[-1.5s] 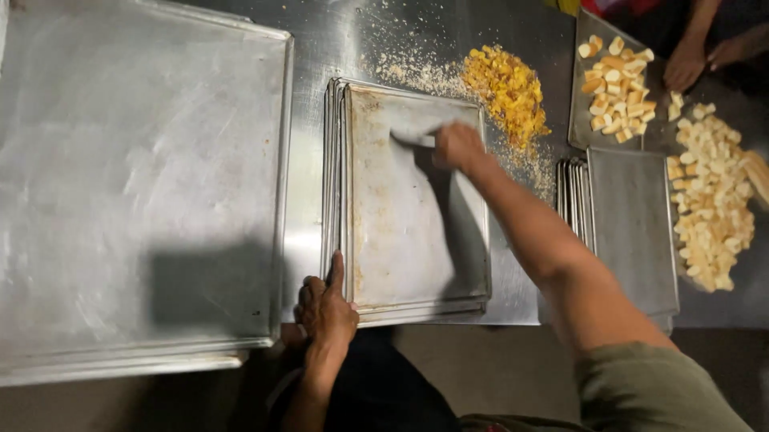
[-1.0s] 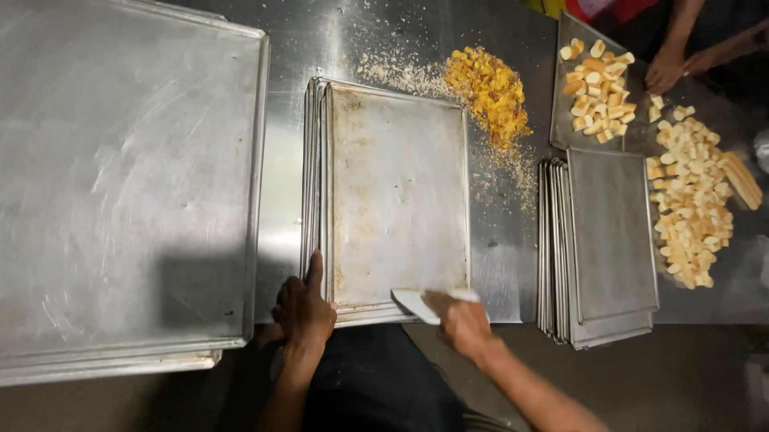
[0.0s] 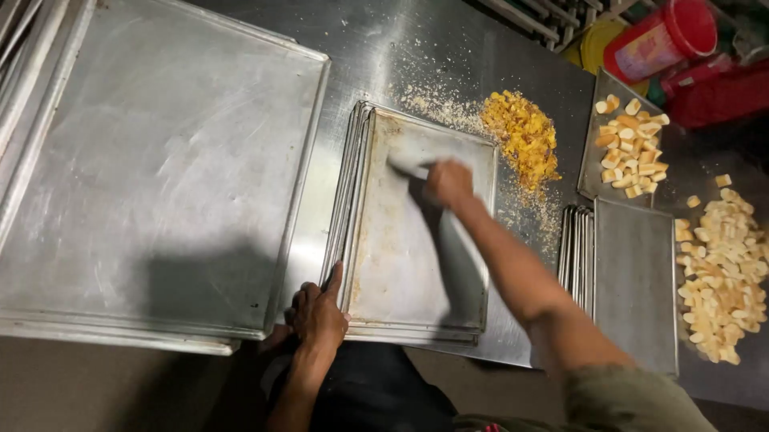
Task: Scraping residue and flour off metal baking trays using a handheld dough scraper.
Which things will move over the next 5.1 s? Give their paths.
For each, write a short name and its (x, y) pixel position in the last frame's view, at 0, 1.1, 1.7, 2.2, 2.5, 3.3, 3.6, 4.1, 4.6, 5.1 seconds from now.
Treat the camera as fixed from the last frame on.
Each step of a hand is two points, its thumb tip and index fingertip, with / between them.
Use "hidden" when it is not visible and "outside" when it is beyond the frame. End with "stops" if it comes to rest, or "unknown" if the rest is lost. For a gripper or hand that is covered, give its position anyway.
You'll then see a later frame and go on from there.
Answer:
white plastic dough scraper: (415, 166) (524, 266) (419, 306) (420, 258) (387, 350) (404, 345) (427, 211) (391, 336) (397, 150) (552, 233)
metal baking tray with brown stains: (421, 223) (425, 240) (318, 229) (119, 166) stops
metal baking tray: hidden hidden (410, 225) (410, 225) (410, 225) (410, 225) (410, 225) (410, 225) (410, 225) (385, 251)
left hand: (345, 317)/(338, 265) (364, 285)/(335, 297) (213, 261)/(170, 264) (91, 279)/(55, 272) (327, 328)/(312, 297) (323, 328)/(303, 301) (323, 324)/(305, 297) (323, 332)/(303, 309) (313, 337)/(287, 316) (291, 340)/(292, 334)
right hand: (430, 184)/(420, 170) (534, 273)/(523, 257) (434, 322)/(431, 283) (411, 286)/(418, 272) (399, 365)/(376, 333) (415, 374)/(394, 333) (438, 230)/(433, 200) (401, 358)/(383, 326) (402, 157)/(399, 154) (545, 240)/(547, 243)

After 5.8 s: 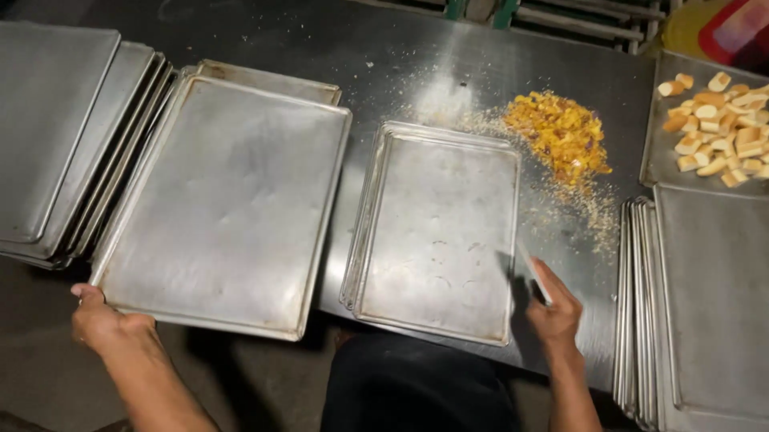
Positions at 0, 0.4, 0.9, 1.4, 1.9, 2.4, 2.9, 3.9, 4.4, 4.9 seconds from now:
white plastic dough scraper: (533, 274) (423, 297) (418, 167) (431, 319) (458, 146) (425, 194) (552, 148) (414, 267) (389, 229) (398, 254)
metal baking tray: (226, 206) (207, 164) (207, 164) (207, 164) (207, 164) (207, 164) (207, 164) hidden hidden hidden
metal baking tray: (440, 235) (440, 235) (440, 235) (440, 235) (440, 235) (440, 235) (420, 234) (164, 146) (129, 142) (129, 142)
left hand: (77, 285)/(99, 273) (178, 270)/(178, 267) (365, 289)/(352, 288) (368, 287)/(357, 308) (356, 293)/(345, 319) (361, 300)/(360, 324) (337, 307)/(340, 318) (55, 231)/(60, 251) (347, 279)/(337, 305) (340, 277)/(332, 298)
right hand: (538, 290)/(541, 260) (437, 325)/(414, 287) (435, 177)/(425, 163) (439, 330)/(424, 300) (472, 162)/(470, 148) (429, 205)/(428, 206) (544, 162)/(549, 155) (431, 288)/(410, 260) (405, 235)/(392, 218) (423, 259)/(407, 237)

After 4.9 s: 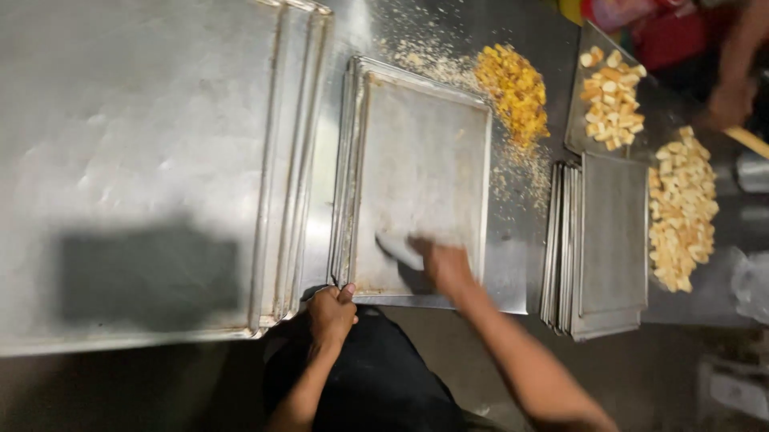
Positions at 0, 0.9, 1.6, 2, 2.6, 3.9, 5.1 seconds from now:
white plastic dough scraper: (404, 251) (429, 293) (408, 195) (404, 124) (555, 148) (534, 240) (532, 229)
metal baking tray: (421, 192) (421, 192) (421, 192) (421, 192) (417, 218) (281, 173) (281, 173)
left hand: (353, 285)/(347, 308) (336, 287)/(336, 306) (339, 286)/(340, 304) (332, 305)/(333, 318) (323, 308)/(327, 316) outside outside
right hand: (431, 256)/(413, 234) (432, 307)/(422, 277) (417, 210)/(416, 191) (412, 126)/(408, 128) (547, 161)/(546, 159) (529, 250)/(533, 244) (527, 242)/(530, 241)

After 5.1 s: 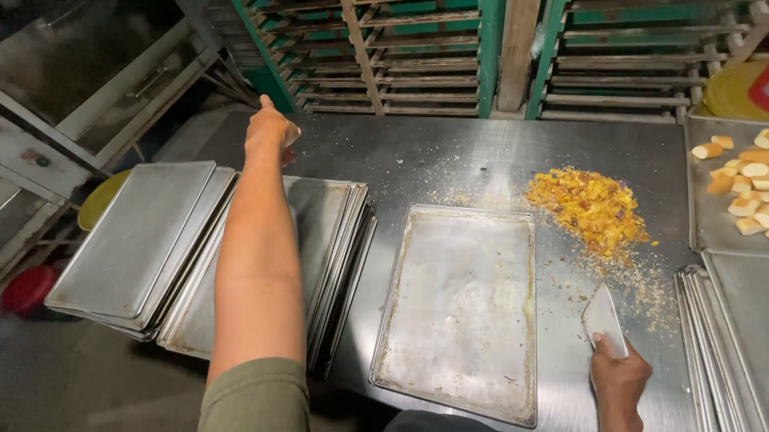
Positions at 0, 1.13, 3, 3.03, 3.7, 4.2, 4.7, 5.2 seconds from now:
white plastic dough scraper: (603, 320) (603, 323) (472, 365) (469, 370) (459, 386) (469, 381) (454, 232) (417, 324)
left hand: (293, 136)/(259, 95) (293, 140)/(256, 105) (389, 361)/(376, 371) (389, 361)/(376, 371) (392, 383)/(384, 357) (390, 386)/(385, 352) (372, 379)/(371, 349) (385, 364)/(381, 333)
right hand: (599, 336)/(609, 337) (597, 338)/(609, 336) (500, 394)/(492, 362) (492, 398)/(480, 365) (468, 410)/(464, 394) (466, 400)/(466, 387) (467, 249)/(469, 243) (424, 334)/(430, 322)

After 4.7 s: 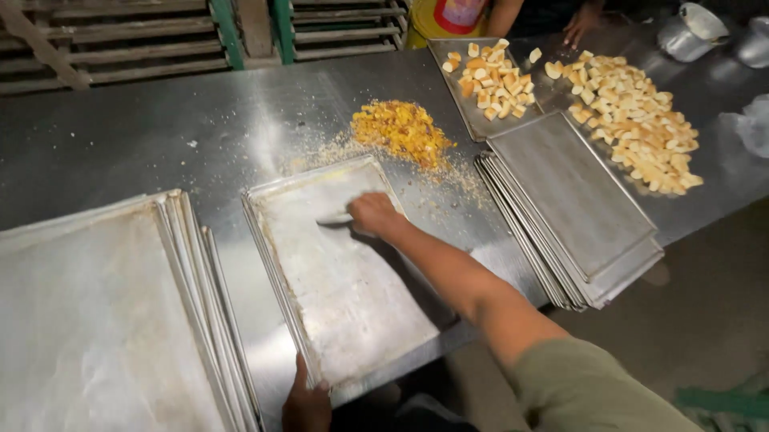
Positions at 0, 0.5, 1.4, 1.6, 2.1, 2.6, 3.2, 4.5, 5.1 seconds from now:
white plastic dough scraper: (342, 217) (357, 322) (336, 312) (364, 363) (346, 318) (302, 210) (318, 213) (401, 251) (412, 282)
left hand: (329, 402)/(309, 377) (345, 379)/(321, 354) (357, 391)/(332, 356) (356, 391)/(328, 355) (347, 389)/(325, 355) (344, 398)/(323, 361) (341, 401)/(324, 361) (382, 390)/(353, 348) (638, 266)/(653, 236)
right hand: (363, 228)/(361, 222) (370, 326)/(366, 312) (363, 325)/(351, 317) (383, 358)/(361, 350) (367, 320)/(354, 311) (322, 217)/(317, 218) (339, 218)/(327, 214) (400, 247)/(399, 245) (393, 293)/(392, 288)

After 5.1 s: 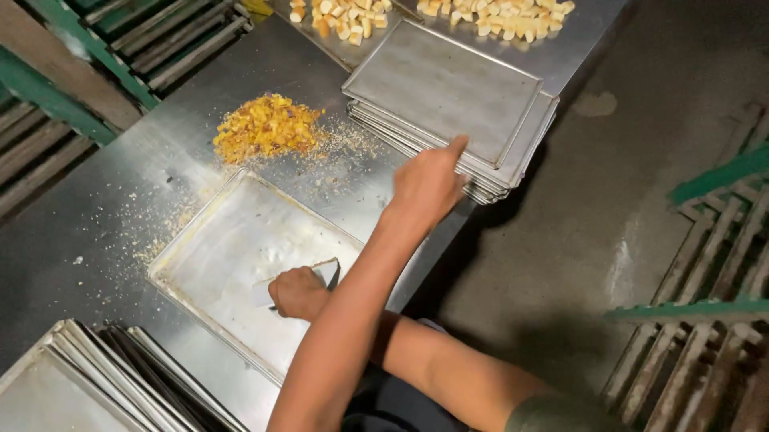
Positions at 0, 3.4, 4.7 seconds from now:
white plastic dough scraper: (300, 282) (232, 195) (143, 235)
left hand: (452, 179)/(453, 144) (294, 387)/(301, 403) (287, 382)/(295, 398)
right hand: (286, 304)/(284, 298) (225, 216)/(226, 213) (153, 252)/(153, 249)

